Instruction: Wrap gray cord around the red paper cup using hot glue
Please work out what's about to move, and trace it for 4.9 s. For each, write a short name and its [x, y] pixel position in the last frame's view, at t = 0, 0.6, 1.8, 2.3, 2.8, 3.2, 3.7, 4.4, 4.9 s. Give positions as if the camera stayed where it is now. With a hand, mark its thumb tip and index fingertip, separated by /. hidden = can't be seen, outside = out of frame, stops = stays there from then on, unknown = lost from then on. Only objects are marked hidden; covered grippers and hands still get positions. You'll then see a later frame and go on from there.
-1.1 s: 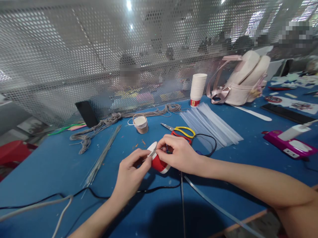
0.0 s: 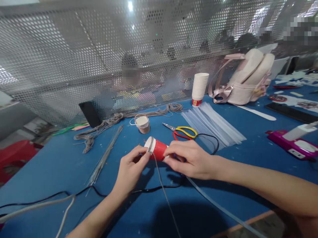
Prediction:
blue hot glue gun: hidden [179, 164] [186, 160] [186, 162] [185, 165] [186, 164] [186, 163] [187, 164] [188, 162]
left hand: [151, 154]/[153, 155] [148, 152]/[150, 153] [156, 157]/[158, 159] [156, 157]/[159, 159] [156, 156]/[158, 159] [157, 157]/[159, 159] [157, 157]/[159, 159] [156, 157]/[159, 160] [157, 157]/[161, 158]
right hand: [167, 161]/[166, 162] [192, 163]/[180, 158] [182, 168]/[188, 171] [182, 170]/[186, 173] [182, 171]/[184, 172] [182, 170]/[185, 173] [182, 171]/[184, 173] [183, 171]/[184, 172] [183, 169]/[188, 172]

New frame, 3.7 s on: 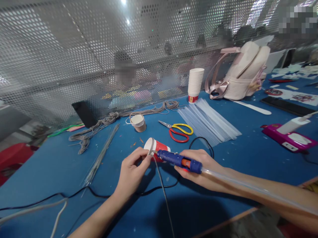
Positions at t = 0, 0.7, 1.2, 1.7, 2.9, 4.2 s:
red paper cup: [157, 147] [157, 148] [157, 150] [157, 152] [157, 153] [153, 142]
blue hot glue gun: [181, 161] [181, 161] [182, 159] [183, 158] [184, 159] [198, 156]
right hand: [177, 168]/[179, 170] [177, 168]/[179, 169] [178, 166]/[182, 170] [178, 166]/[184, 170] [179, 166]/[187, 170] [155, 174]/[152, 164]

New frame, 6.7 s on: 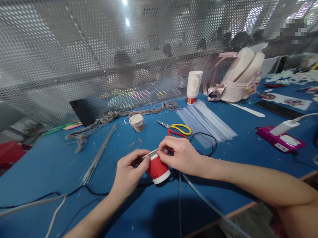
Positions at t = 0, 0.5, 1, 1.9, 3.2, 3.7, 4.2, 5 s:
red paper cup: [158, 168] [157, 168] [157, 166] [155, 155] [150, 143] [152, 143] [151, 142] [157, 146]
gray cord strand: [180, 186] [180, 187] [179, 184] [178, 187] [161, 185] [162, 186] [162, 183] [164, 186]
blue hot glue gun: [196, 155] [196, 155] [196, 155] [196, 155] [196, 155] [175, 162] [193, 134] [178, 165]
left hand: [150, 156]/[153, 157] [149, 156]/[151, 158] [149, 156]/[151, 158] [150, 155]/[153, 156] [142, 148]/[144, 149] [143, 152]/[147, 148] [146, 149]/[147, 150] [151, 154]/[153, 155]
right hand: [160, 151]/[161, 154] [160, 153]/[162, 155] [159, 154]/[155, 154] [155, 152]/[151, 152] [183, 163]/[178, 161] [184, 164]/[173, 157] [191, 148]/[182, 137] [179, 171]/[176, 167]

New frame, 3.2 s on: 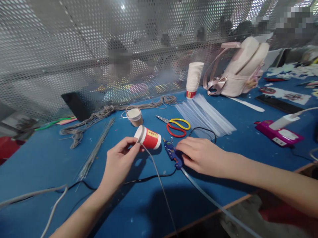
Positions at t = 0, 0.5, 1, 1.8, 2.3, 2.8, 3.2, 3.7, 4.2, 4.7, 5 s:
red paper cup: [149, 138] [150, 138] [149, 138] [156, 141] [156, 142] stops
blue hot glue gun: [174, 155] [174, 156] [194, 128] [178, 160] [178, 161] [178, 162] [178, 163] [179, 161] stops
left hand: [140, 143]/[142, 144] [141, 147]/[145, 143] [144, 144]/[145, 145] [149, 149]/[151, 150] [150, 149]/[152, 151] [151, 150]/[153, 152] [151, 150]/[153, 151] [151, 150]/[153, 152] [151, 150]/[153, 152] [150, 151]/[154, 150] [150, 151]/[154, 149]
right hand: [182, 158]/[177, 156] [183, 158]/[171, 152] [191, 143]/[182, 131] [178, 166]/[175, 162] [177, 168]/[175, 164] [177, 169]/[178, 165] [177, 169]/[178, 165] [177, 168]/[179, 165] [178, 168]/[179, 165] [179, 163]/[181, 163] [179, 165]/[181, 163]

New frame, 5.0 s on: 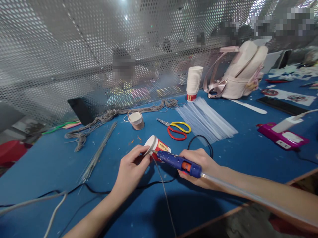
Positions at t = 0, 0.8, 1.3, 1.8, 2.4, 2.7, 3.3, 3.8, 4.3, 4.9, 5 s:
blue hot glue gun: [180, 163] [181, 163] [182, 160] [182, 159] [183, 155] [183, 158] [182, 160] [178, 166] [183, 157] [184, 155] [184, 152]
right hand: [179, 168]/[181, 167] [180, 168]/[182, 168] [181, 166]/[183, 166] [181, 164]/[184, 165] [181, 162]/[187, 165] [180, 164]/[186, 167] [180, 167]/[184, 168] [177, 172]/[180, 170] [181, 165]/[185, 166] [182, 161]/[187, 164] [181, 159]/[187, 163]

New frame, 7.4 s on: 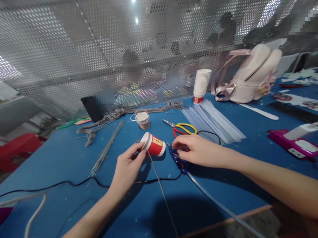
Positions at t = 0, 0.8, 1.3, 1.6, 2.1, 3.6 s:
red paper cup: [154, 145] [161, 158] [164, 163] [164, 163] stops
gray cord strand: [160, 183] [182, 190] [183, 190] [183, 190] [183, 191] [183, 188]
blue hot glue gun: [178, 159] [201, 152] stops
left hand: [147, 150]/[150, 145] [154, 161]/[158, 153] [157, 161]/[161, 154] [158, 163]/[160, 155] [157, 162]/[160, 158] [155, 163]/[158, 158]
right hand: [179, 156]/[175, 155] [161, 154]/[161, 158] [161, 152]/[161, 155] stops

